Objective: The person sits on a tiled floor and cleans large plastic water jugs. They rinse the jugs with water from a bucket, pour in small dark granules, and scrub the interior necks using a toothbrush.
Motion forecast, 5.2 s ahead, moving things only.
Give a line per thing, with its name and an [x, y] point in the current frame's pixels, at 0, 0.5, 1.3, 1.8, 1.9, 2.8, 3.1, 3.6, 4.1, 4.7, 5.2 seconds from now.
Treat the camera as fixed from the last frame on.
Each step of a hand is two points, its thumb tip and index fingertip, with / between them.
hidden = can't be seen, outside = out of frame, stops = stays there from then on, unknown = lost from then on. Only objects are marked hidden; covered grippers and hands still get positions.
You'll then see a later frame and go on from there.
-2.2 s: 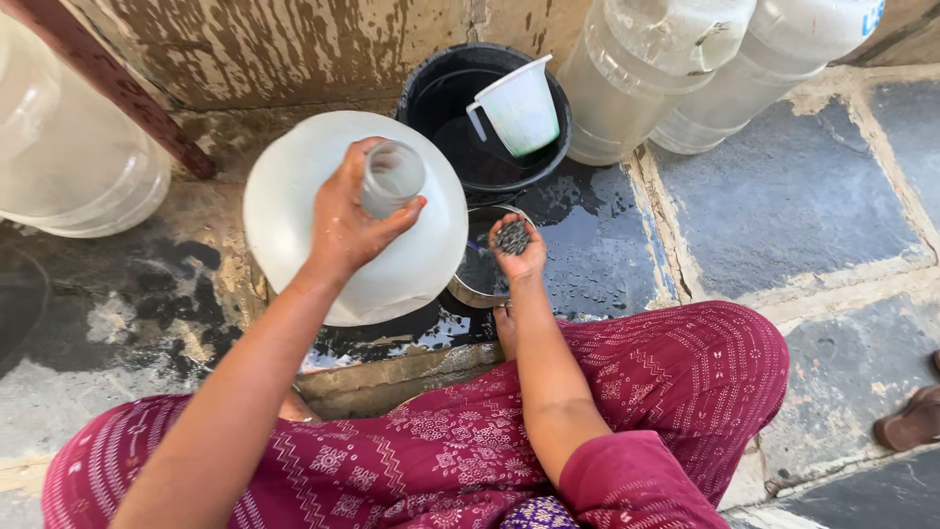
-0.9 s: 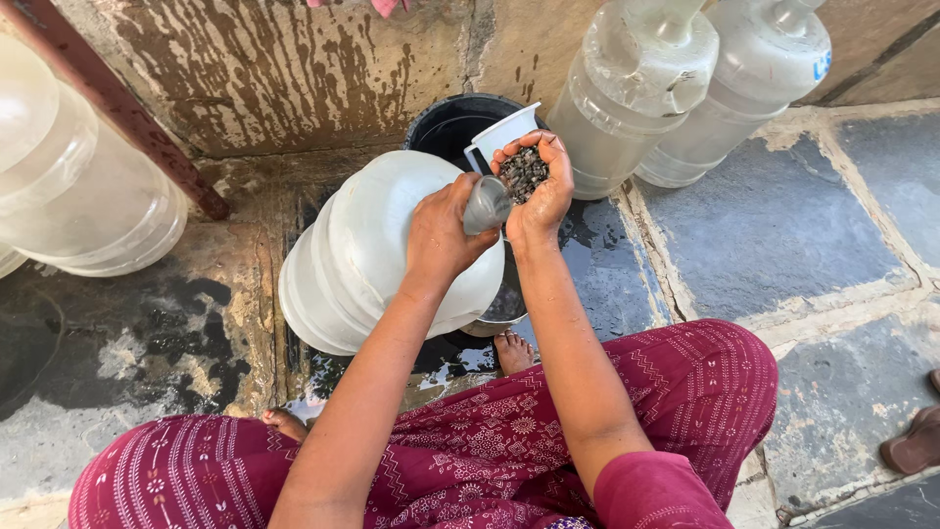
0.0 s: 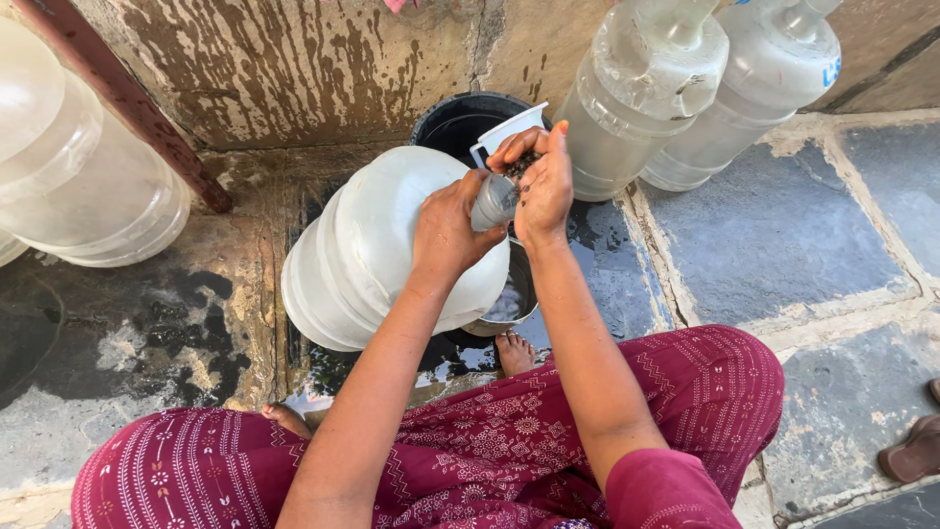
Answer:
large translucent water jug marked with an X: [394, 248] [370, 220] [351, 204] [363, 205] [367, 206] [378, 225] [395, 236] [392, 243] stops
handful of dark granules: hidden hidden hidden [480, 288] [489, 277] [520, 230] [535, 184] [506, 160] [517, 167] [511, 166] hidden
left hand: [502, 232]/[488, 181] [434, 206]/[410, 159] [386, 197]/[360, 161] [405, 197]/[383, 156] [410, 199]/[386, 153] [439, 213]/[416, 168] [471, 224]/[451, 177] [484, 217]/[465, 174] [501, 219]/[479, 180] [499, 223]/[478, 184] [515, 217]/[474, 183]
right hand: [571, 123]/[520, 155] [471, 279]/[471, 275] [462, 306]/[469, 307] [471, 273]/[464, 276] [484, 256]/[476, 264] [536, 211]/[529, 205] [560, 166]/[551, 152] [540, 132]/[521, 126] [540, 146]/[517, 147] [530, 147]/[515, 150] [576, 107]/[556, 125]

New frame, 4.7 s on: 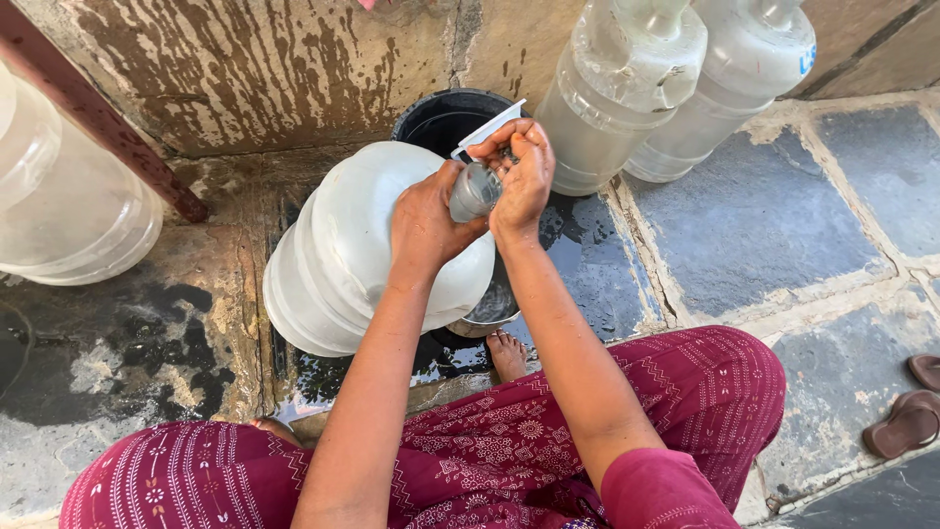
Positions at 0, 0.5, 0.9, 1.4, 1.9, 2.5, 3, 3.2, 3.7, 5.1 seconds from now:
large translucent water jug marked with an X: [379, 247] [379, 244] [350, 231] [323, 223] [313, 232] [306, 242] [300, 231] [294, 216] [295, 212] [317, 272]
purple and teal toothbrush: [462, 272] [462, 272] [462, 272] [462, 272] [462, 272] [462, 272] [462, 272] [468, 266] [483, 252] [319, 207]
left hand: [492, 218]/[467, 178] [508, 209]/[464, 177] [413, 206]/[389, 170] [297, 169]/[348, 165] [315, 159]/[370, 170] [320, 166]/[372, 173] [295, 170]/[347, 175] [286, 171]/[335, 170] [305, 176]/[310, 151] [352, 255]/[336, 185]
right hand: [520, 137]/[505, 141] [565, 95]/[545, 115] [465, 279]/[471, 264] [463, 301]/[465, 283] [428, 157]/[381, 148] [413, 165]/[382, 170] [455, 192]/[466, 198] [482, 295]/[470, 266] [479, 240]/[479, 229] [309, 194]/[318, 182]

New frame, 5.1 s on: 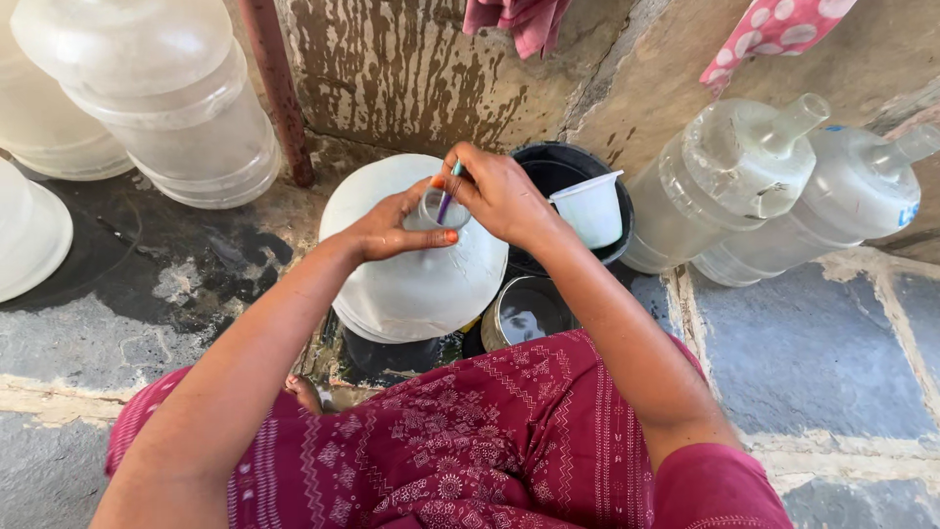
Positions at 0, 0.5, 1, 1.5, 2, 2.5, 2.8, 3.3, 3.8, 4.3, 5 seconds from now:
large translucent water jug marked with an X: [414, 247] [414, 244] [420, 234] [420, 234] [416, 226] [413, 230] [413, 233] [412, 235] [414, 256] [418, 243] [431, 242]
purple and teal toothbrush: [448, 193] [446, 170] [455, 179] [462, 187] [452, 172] [452, 171] [466, 168] [469, 163] [448, 205] [455, 205] [478, 184]
left hand: [451, 241]/[452, 182] [466, 226]/[457, 184] [472, 215]/[463, 169] [462, 221]/[454, 187] [461, 226]/[455, 187] [461, 229]/[455, 193] [461, 229]/[458, 192] [464, 230]/[459, 195] [451, 249]/[453, 215] [452, 245]/[462, 191] [241, 368]/[259, 329]

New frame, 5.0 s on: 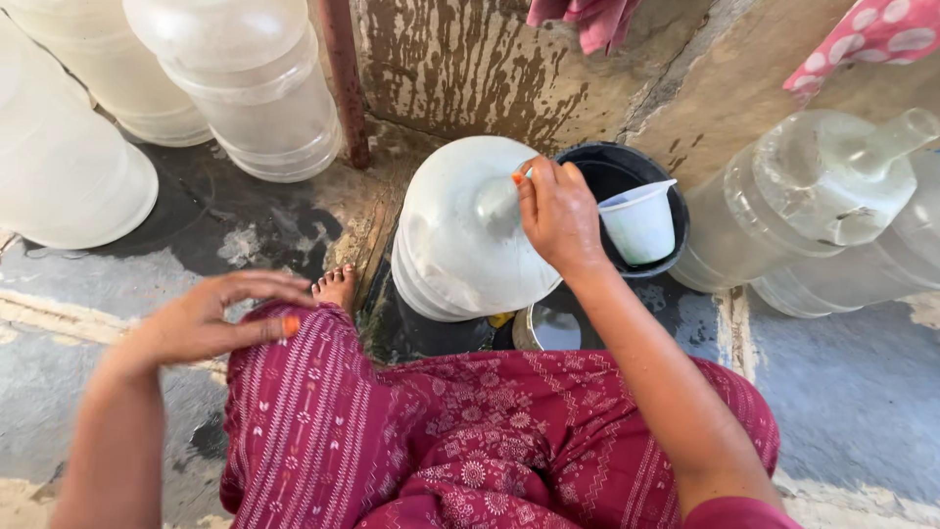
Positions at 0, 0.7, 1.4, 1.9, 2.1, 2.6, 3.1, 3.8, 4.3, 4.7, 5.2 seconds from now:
large translucent water jug marked with an X: [474, 229] [479, 225] [485, 236] [494, 229] [504, 236] [502, 234] [473, 230] [468, 230] [480, 236] [479, 228] [467, 217]
purple and teal toothbrush: [524, 173] [522, 177] [519, 183] hidden hidden hidden hidden [521, 201] [522, 212] [534, 204] [523, 179]
left hand: [289, 329]/[308, 296] [263, 284]/[248, 290] [369, 276]/[360, 258] [371, 284]/[361, 266] [353, 293]/[342, 274] [353, 321]/[338, 302] [244, 378]/[215, 344] [530, 243]/[538, 203] [523, 249]/[539, 209] [537, 249]/[550, 202] [541, 222]/[537, 150]
right hand: [520, 180]/[530, 175] [514, 181]/[524, 178] [517, 185]/[525, 183] [510, 183]/[521, 179] [514, 183]/[526, 178] [486, 199]/[502, 190] [496, 183]/[506, 177] [520, 209]/[521, 204] [521, 215]/[524, 210] [529, 213]/[535, 204] [510, 183]/[521, 184]

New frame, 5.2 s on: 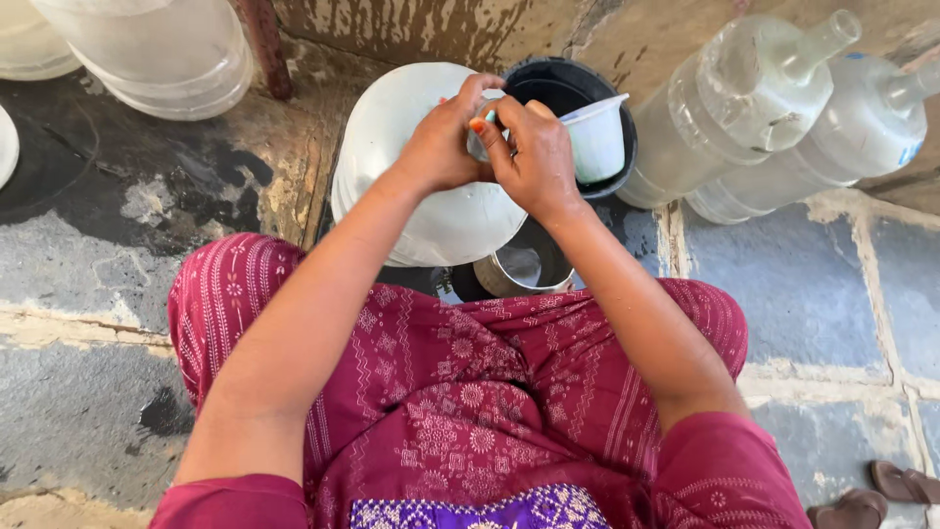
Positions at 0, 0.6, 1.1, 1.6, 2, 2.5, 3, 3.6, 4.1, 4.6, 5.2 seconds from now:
large translucent water jug marked with an X: [426, 168] [426, 156] [433, 183] [445, 195] [444, 194] [447, 197] [450, 191] [455, 191] [453, 190] [451, 189] [460, 198]
purple and teal toothbrush: [488, 121] [479, 125] [504, 146] [485, 146] [498, 147] [504, 147] [535, 143] [493, 144] [491, 147] [499, 138] [500, 161]
left hand: [506, 168]/[499, 87] [479, 174]/[491, 106] [474, 199]/[480, 138] [475, 219]/[481, 148] [472, 219]/[488, 158] [481, 224]/[495, 148] [475, 216]/[502, 154] [478, 214]/[498, 150] [478, 212]/[495, 143] [477, 210]/[496, 153] [478, 226]/[482, 164]
right hand: [475, 126]/[486, 127] [485, 108]/[494, 110] [524, 115]/[525, 113] [483, 136]/[482, 135] [510, 124]/[508, 124] [516, 112]/[515, 116] [576, 96]/[563, 105] [503, 121]/[504, 125] [501, 123]/[506, 124] [518, 105]/[515, 115] [496, 138]/[494, 141]

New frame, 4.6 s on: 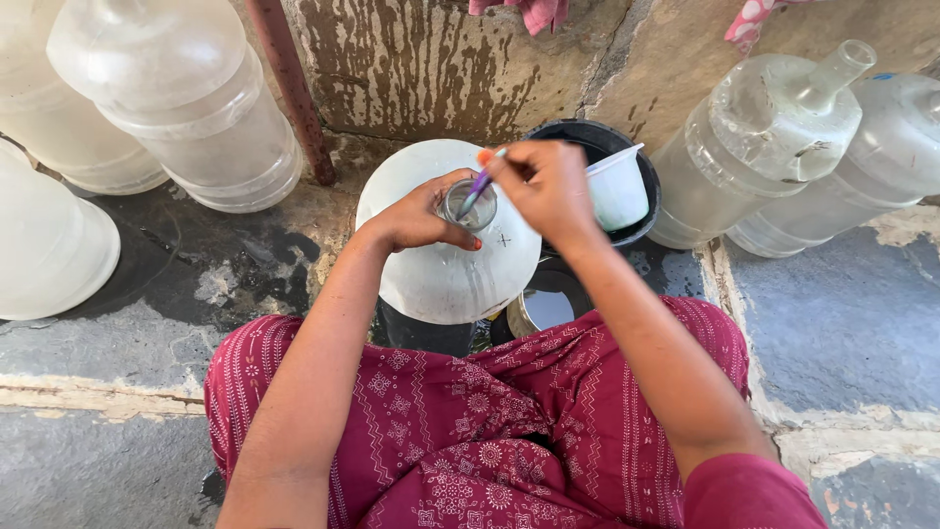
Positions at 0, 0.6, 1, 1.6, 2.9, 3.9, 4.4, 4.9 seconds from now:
purple and teal toothbrush: [480, 184] [483, 204] [469, 208] [486, 203] [510, 207] [483, 188] [523, 177] [512, 181]
left hand: [473, 251]/[488, 196] [478, 265]/[480, 207] [476, 260]/[483, 206] [467, 255]/[500, 190] [461, 261]/[496, 208] [472, 235]/[474, 166] [467, 240]/[482, 173] [451, 235]/[478, 179]
right hand: [492, 153]/[494, 161] [475, 185]/[475, 188] [471, 191]/[470, 188] [493, 174]/[489, 178] [528, 195]/[527, 193] [491, 165]/[490, 176] [546, 149]/[542, 159] [531, 153]/[531, 159]

